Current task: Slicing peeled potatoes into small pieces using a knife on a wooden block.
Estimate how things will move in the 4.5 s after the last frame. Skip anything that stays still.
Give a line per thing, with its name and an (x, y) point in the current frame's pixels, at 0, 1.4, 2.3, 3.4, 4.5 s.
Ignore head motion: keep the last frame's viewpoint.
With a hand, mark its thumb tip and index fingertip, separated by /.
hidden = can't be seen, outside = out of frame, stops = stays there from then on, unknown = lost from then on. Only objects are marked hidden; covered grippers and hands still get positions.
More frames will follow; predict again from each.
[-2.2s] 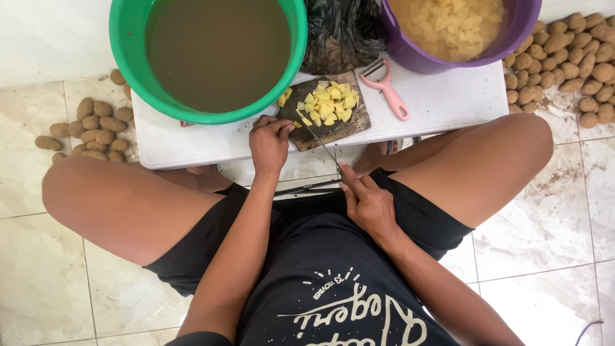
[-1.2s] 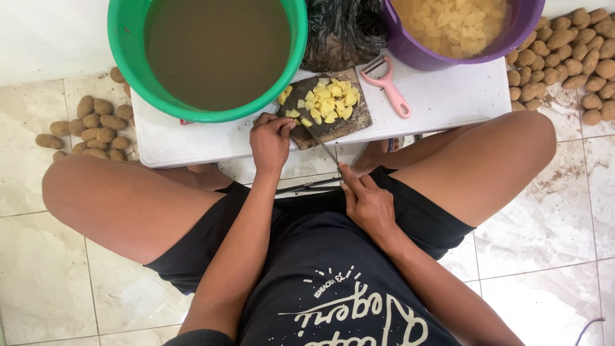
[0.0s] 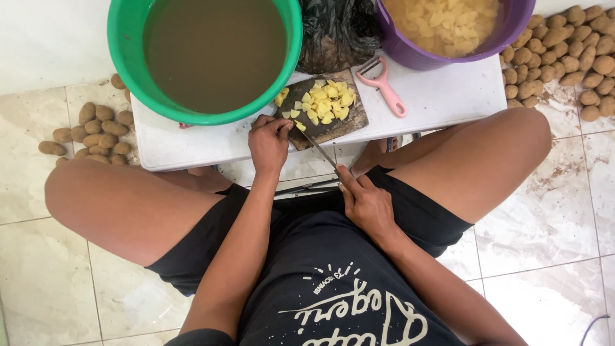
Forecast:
kitchen knife: (325, 154) (367, 155) (320, 147) (329, 137) (331, 137)
peeled potato chunk: (280, 100) (286, 96) (282, 104) (287, 121) (300, 112)
left hand: (290, 122)/(289, 121) (292, 109)/(291, 89) (291, 107)/(286, 98) (293, 123)/(294, 110) (298, 118)/(302, 108)
right hand: (342, 185)/(336, 165) (383, 189)/(378, 168) (339, 187)/(338, 164) (342, 167)/(342, 143) (342, 166)/(347, 143)

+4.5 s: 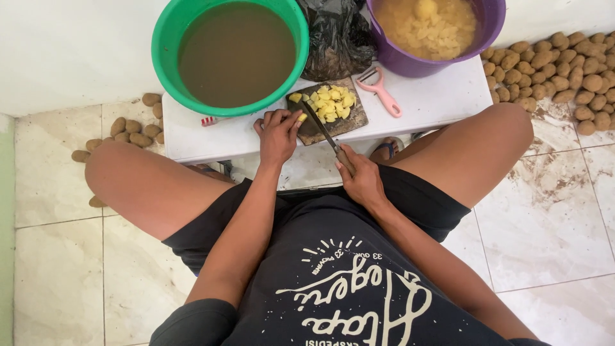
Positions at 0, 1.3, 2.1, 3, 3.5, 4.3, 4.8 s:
right hand: (338, 164)/(343, 143) (341, 159)/(347, 138) (336, 161)/(336, 139) (341, 175)/(340, 152) (336, 170)/(337, 148) (340, 177)/(339, 154) (340, 174)/(340, 151)

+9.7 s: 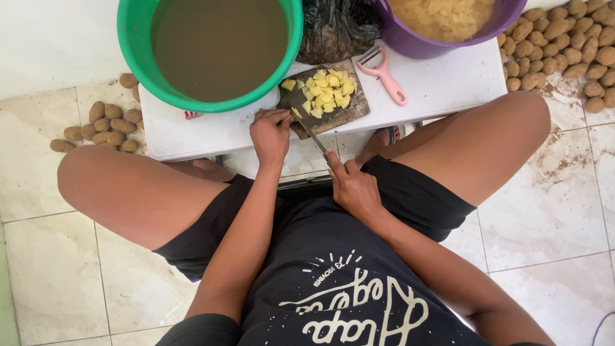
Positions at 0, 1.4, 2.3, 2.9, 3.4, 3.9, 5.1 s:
kitchen knife: (316, 140) (316, 141) (353, 135) (374, 150) (317, 142) stops
peeled potato chunk: (295, 113) (295, 116) (322, 110) (299, 116) (294, 117) stops
left hand: (291, 114)/(289, 109) (291, 116)/(290, 111) (332, 113)/(314, 103) (293, 109)/(288, 104) (291, 122)/(289, 117) stops
right hand: (332, 170)/(328, 148) (331, 169)/(326, 148) (370, 155)/(361, 138) (376, 168)/(378, 143) (333, 171)/(331, 151) (333, 162)/(331, 141) (332, 164)/(327, 145)

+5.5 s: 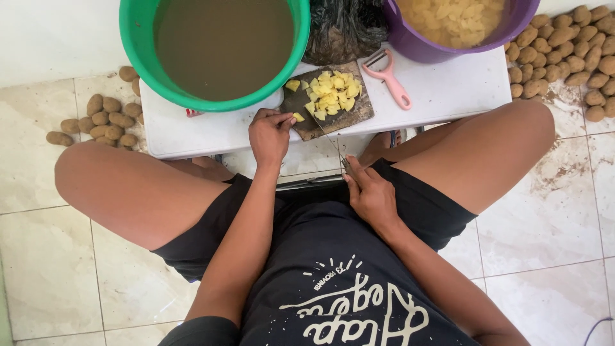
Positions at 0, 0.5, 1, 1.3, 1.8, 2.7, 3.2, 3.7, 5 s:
kitchen knife: (332, 144) (321, 146) (317, 140) (318, 139) (324, 141) (322, 143) (320, 142) (328, 146) (319, 141)
right hand: (347, 176)/(347, 156) (336, 176)/(335, 155) (336, 172)/(331, 152) (336, 170)/(331, 150) (341, 173)/(344, 153) (340, 172)/(338, 151) (337, 171)/(334, 150) (346, 179)/(346, 157) (335, 172)/(332, 150)

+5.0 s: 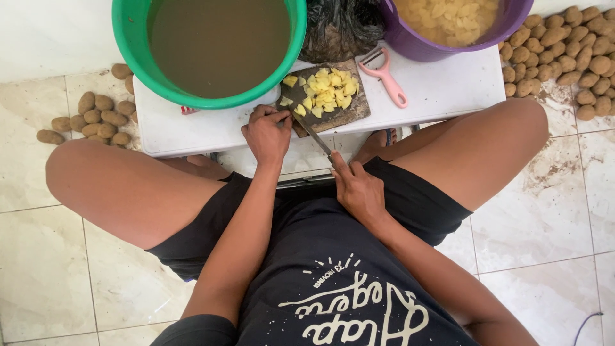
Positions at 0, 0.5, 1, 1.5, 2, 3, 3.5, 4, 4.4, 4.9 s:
kitchen knife: (318, 139) (325, 140) (329, 138) (324, 134) (359, 128) (346, 154) (338, 146) (335, 145) stops
peeled potato chunk: (289, 81) (289, 81) (289, 81) (289, 81) (289, 81) (295, 97) (293, 106) (295, 113) stops
left hand: (288, 116)/(289, 112) (294, 115)/(295, 114) (295, 117)/(294, 113) (280, 113)/(284, 107) (338, 115)/(332, 104) (294, 109)/(297, 100) (293, 114)/(294, 100) (291, 117)/(294, 106) stops
right hand: (334, 171)/(331, 149) (339, 168)/(341, 147) (348, 173)/(347, 152) (341, 166)/(340, 146) (375, 158)/(371, 139) (358, 178)/(359, 156) (353, 177)/(355, 156) stops

